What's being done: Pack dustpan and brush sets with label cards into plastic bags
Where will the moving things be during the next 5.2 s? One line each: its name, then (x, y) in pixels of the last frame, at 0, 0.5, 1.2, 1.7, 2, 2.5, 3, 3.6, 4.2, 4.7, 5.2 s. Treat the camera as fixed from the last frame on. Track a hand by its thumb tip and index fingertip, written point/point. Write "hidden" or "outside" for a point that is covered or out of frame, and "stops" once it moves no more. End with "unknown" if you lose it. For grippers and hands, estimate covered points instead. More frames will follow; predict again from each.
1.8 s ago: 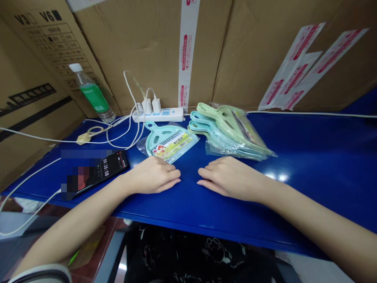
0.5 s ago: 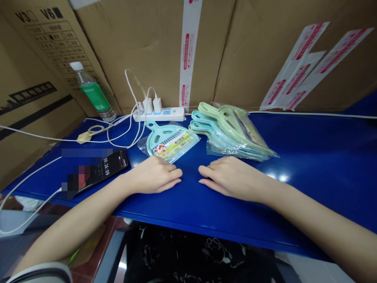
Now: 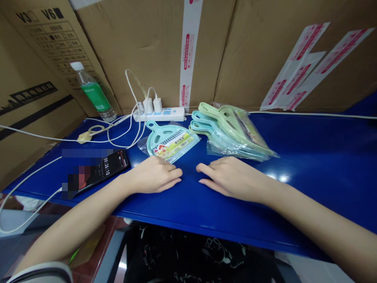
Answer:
light blue dustpan: (167, 141) (167, 141) (167, 141) (168, 142) (169, 141) (187, 149) (188, 152) (191, 152) (190, 156) (193, 157) (196, 157)
light blue hand brush: (166, 138) (166, 138) (166, 138) (167, 138) (168, 138) (186, 146) (188, 150) (190, 150) (188, 153) (192, 156) (194, 156)
yellow label card: (173, 145) (173, 145) (173, 145) (175, 146) (176, 146) (191, 159) (193, 162) (193, 166) (193, 163) (204, 158) (211, 153)
clear plastic bag: (169, 144) (169, 144) (169, 144) (171, 145) (172, 145) (190, 155) (191, 158) (195, 169) (198, 169) (200, 162) (203, 160)
light green dustpan: (238, 127) (238, 127) (243, 119) (253, 114) (261, 112) (267, 114) stops
green brush with grey bristles: (237, 124) (237, 124) (241, 117) (252, 111) (260, 109) (268, 111) stops
clear plastic bag: (247, 130) (247, 130) (251, 124) (261, 119) (268, 117) (276, 119) stops
light blue dustpan: (226, 134) (226, 134) (221, 124) (232, 117) (240, 114) (249, 118) stops
light blue hand brush: (224, 131) (224, 131) (219, 121) (230, 115) (238, 111) (247, 116) stops
bagged blue dustpan and brush set: (230, 143) (230, 143) (217, 129) (228, 124) (236, 122) (255, 131) stops
bagged green dustpan and brush set: (228, 149) (224, 144) (218, 137) (227, 132) (234, 129) (240, 132) (247, 136) stops
left hand: (182, 178)/(173, 178) (182, 178)/(172, 180) (182, 177)/(171, 180) (165, 151)/(157, 147) (161, 151)/(158, 143) (172, 161)/(174, 150) (181, 180)/(175, 185) (181, 182)/(185, 170) (170, 154)/(171, 139) (161, 150)/(170, 137) (170, 160)/(170, 153)
right hand: (200, 178)/(202, 175) (204, 162)/(200, 162) (224, 142)/(209, 133) (228, 136)/(218, 126) (233, 131)/(226, 123) (213, 144)/(208, 137) (200, 164)/(208, 165) (210, 175)/(212, 177) (215, 158)/(215, 164) (215, 154)/(210, 153) (214, 156)/(204, 143)

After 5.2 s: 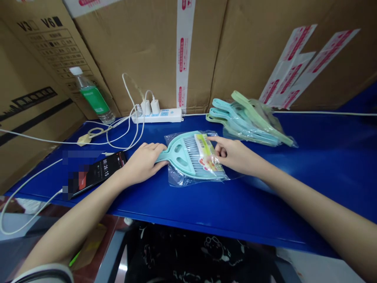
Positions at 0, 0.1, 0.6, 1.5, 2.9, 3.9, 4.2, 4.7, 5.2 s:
light blue dustpan: (192, 157) (192, 158) (179, 187) (182, 161) (194, 164) (202, 166) (206, 164) (180, 133) (199, 119)
light blue hand brush: (190, 156) (190, 156) (177, 182) (179, 158) (192, 160) (198, 163) (203, 165) (233, 165) (241, 173)
yellow label card: (207, 153) (209, 152) (189, 130) (174, 133) stops
clear plastic bag: (199, 160) (199, 160) (190, 195) (191, 166) (105, 134) stops
left hand: (167, 161)/(167, 154) (164, 161)/(165, 156) (147, 164)/(157, 166) (147, 157)/(158, 152) (108, 145)/(115, 138) (178, 170)/(185, 147) (182, 175)/(190, 153) (158, 134)/(159, 123) (177, 115)/(183, 106)
right hand: (210, 156)/(201, 143) (213, 153)/(202, 142) (197, 128)/(186, 117) (201, 156)/(200, 151) (207, 158)/(199, 145) (208, 164)/(203, 162) (190, 186)/(201, 188) (209, 169)/(218, 177) (222, 160)/(226, 162)

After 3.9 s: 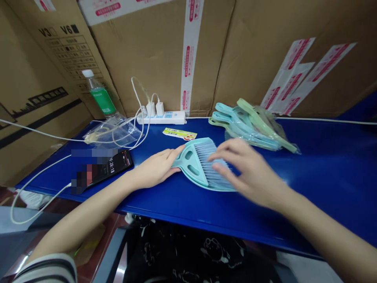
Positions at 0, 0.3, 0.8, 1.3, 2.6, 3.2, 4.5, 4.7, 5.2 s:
light blue dustpan: (205, 165) (209, 163) (185, 134) (203, 121) (206, 120) stops
light blue hand brush: (200, 163) (205, 164) (235, 165) (245, 174) (242, 181) stops
light green dustpan: (262, 120) (262, 120) (262, 120) (262, 120) (223, 130) (183, 170) (187, 173) (178, 175) (167, 174)
green brush with grey bristles: (263, 118) (263, 118) (263, 118) (263, 118) (222, 128) (179, 168) (182, 171) (174, 173) (163, 172)
yellow label card: hidden hidden hidden hidden (240, 123) (195, 169) (207, 169) (216, 150) (182, 132)
clear plastic bag: (270, 125) (270, 125) (270, 125) (270, 125) (228, 133) (191, 173) (194, 176) (188, 179) (173, 179)
left hand: (181, 168)/(188, 147) (185, 173)/(193, 153) (163, 134)/(164, 124) (181, 117)/(187, 109) (199, 129)/(213, 122) (147, 168)/(169, 159) (151, 170)/(171, 163) (142, 173)/(163, 165) (132, 175)/(150, 165)
right hand: (210, 163)/(205, 162) (192, 184)/(203, 187) (211, 169)/(219, 177) (223, 161)/(227, 163) (231, 148)/(225, 148) (212, 166)/(209, 167) (209, 167)/(198, 145) (216, 141)/(206, 129) (184, 129)/(177, 127)

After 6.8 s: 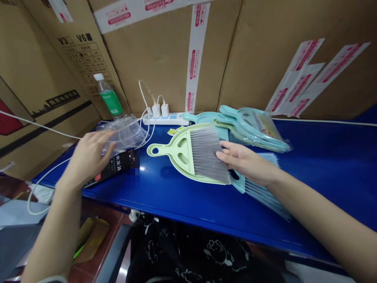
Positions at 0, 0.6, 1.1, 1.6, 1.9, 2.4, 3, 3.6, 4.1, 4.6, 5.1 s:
light green dustpan: (197, 153) (200, 150) (185, 126) (204, 122) (214, 122) stops
green brush with grey bristles: (193, 152) (199, 150) (238, 145) (260, 174) stops
light blue dustpan: (254, 124) (254, 124) (254, 124) (254, 124) (255, 120) (254, 120) (245, 110) (195, 147) (192, 152) (195, 156) (189, 170)
light blue hand brush: (253, 122) (253, 122) (253, 122) (253, 122) (254, 118) (253, 118) (244, 110) (192, 145) (189, 151) (192, 154) (187, 167)
yellow label card: (267, 126) (267, 126) (267, 126) (267, 126) (266, 123) (264, 118) (261, 112) (205, 148) (202, 153) (208, 157) (226, 131)
clear plastic bag: (264, 128) (264, 128) (264, 128) (264, 128) (265, 119) (264, 119) (249, 116) (199, 153) (198, 157) (198, 161) (196, 176)
left hand: (120, 145)/(125, 135) (179, 161)/(177, 146) (162, 133)/(163, 123) (185, 114)/(187, 114) (192, 114)/(196, 112) (218, 110)/(229, 101) (218, 109)/(230, 102) (163, 146)/(175, 139) (162, 153)/(175, 146) (165, 154)/(177, 147) (161, 160)/(174, 158)
right hand: (208, 156)/(199, 145) (195, 177)/(197, 172) (222, 157)/(228, 165) (244, 143)/(250, 147) (244, 140)/(247, 125) (251, 138)/(249, 123) (254, 125)/(255, 120) (220, 156)/(233, 163) (214, 153)/(219, 159) (213, 155)/(204, 148) (228, 129)/(219, 114)

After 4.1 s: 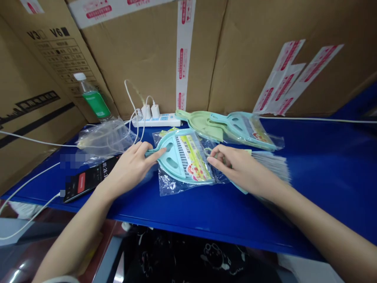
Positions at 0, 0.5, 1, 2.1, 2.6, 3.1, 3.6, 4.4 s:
light blue dustpan: (184, 157) (186, 161) (178, 177) (183, 161) (194, 148) (187, 156) (189, 151) (189, 121)
light blue hand brush: (180, 156) (183, 159) (178, 174) (181, 157) (193, 144) (186, 152) (186, 148) (231, 147)
yellow label card: (194, 157) (199, 161) (216, 134) hidden hidden (181, 133) stops
clear plastic bag: (190, 163) (190, 167) (189, 183) (182, 171) (138, 149) (105, 134) (106, 131) (106, 131)
left hand: (152, 159)/(166, 150) (154, 161)/(167, 152) (151, 168)/(165, 163) (152, 158)/(164, 150) (107, 163)/(129, 154) (92, 151)/(101, 137) (162, 156)/(161, 145) (164, 125)/(165, 116)
right hand: (206, 157)/(212, 163) (205, 159)/(196, 152) (219, 131)/(210, 115) (197, 155)/(194, 149) (207, 146)/(201, 137) (201, 150)/(197, 141) (216, 140)/(210, 124) (221, 156)/(225, 163)

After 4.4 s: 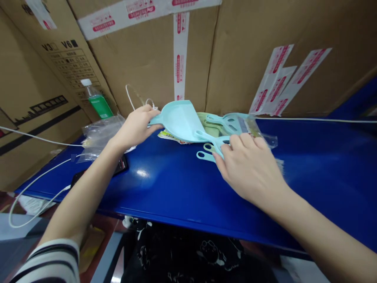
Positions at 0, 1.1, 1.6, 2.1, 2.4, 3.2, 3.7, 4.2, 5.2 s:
light blue hand brush: (238, 173) (238, 173) (238, 173) (238, 173) (238, 173) (238, 173) (238, 173) (233, 178) (256, 172)
green brush with grey bristles: (240, 173) (240, 173) (240, 173) (240, 173) (240, 173) (240, 173) (240, 173) (236, 173) (255, 168)
light blue dustpan: (181, 121) (208, 123) (188, 125) stops
light blue hand brush: (223, 145) (249, 164) (249, 164) (249, 164) (249, 164) (249, 164) (249, 164) (244, 167) (255, 162)
bagged blue dustpan and brush set: (243, 127) (247, 125) (253, 127) (252, 118) (225, 127) (187, 155) (175, 176) (169, 177) (174, 163)
yellow label card: (254, 127) hidden (267, 129) (265, 118) (234, 127) (205, 157) (198, 123) (183, 137) (183, 137)
left hand: (161, 125)/(162, 118) (186, 116)/(192, 114) (207, 118)/(213, 116) (219, 117)/(228, 111) (189, 126)/(204, 112) (159, 159)/(171, 140) (149, 166)/(164, 162) (142, 167)/(155, 169) (141, 157)/(157, 152)
right hand: (211, 153)/(217, 160) (244, 128)/(242, 129) unknown

